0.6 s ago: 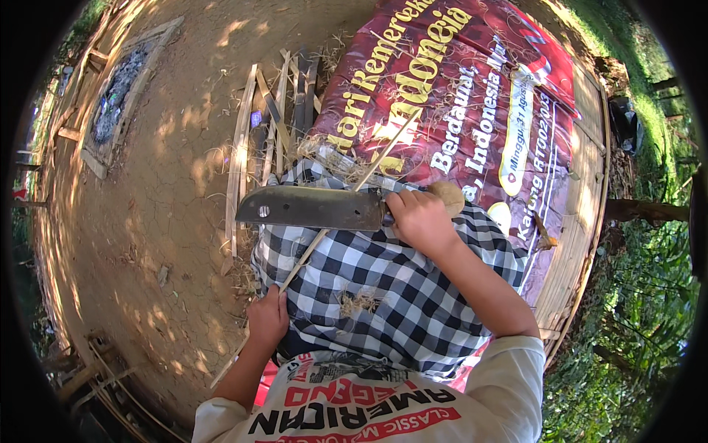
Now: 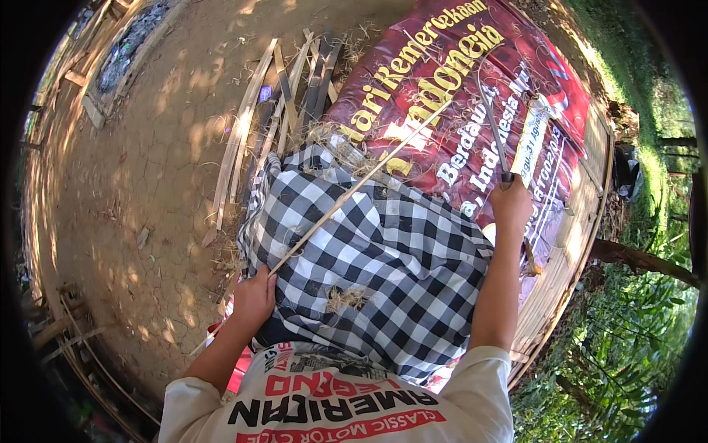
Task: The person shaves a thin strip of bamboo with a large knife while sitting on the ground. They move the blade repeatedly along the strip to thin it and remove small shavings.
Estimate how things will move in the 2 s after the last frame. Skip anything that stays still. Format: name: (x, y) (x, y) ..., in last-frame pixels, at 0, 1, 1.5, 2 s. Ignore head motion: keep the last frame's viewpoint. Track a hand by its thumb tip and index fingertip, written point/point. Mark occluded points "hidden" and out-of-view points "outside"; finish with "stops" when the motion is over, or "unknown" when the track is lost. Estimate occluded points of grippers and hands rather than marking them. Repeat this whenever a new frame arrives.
large knife with wooden handle: (499, 146) (399, 177) (448, 184) (392, 205)
thin bamboo strip: (323, 220) (319, 234) (316, 246) (329, 239)
right hand: (503, 187)/(510, 182) (406, 237)/(411, 230) (433, 235)/(440, 227) (400, 271)/(403, 261)

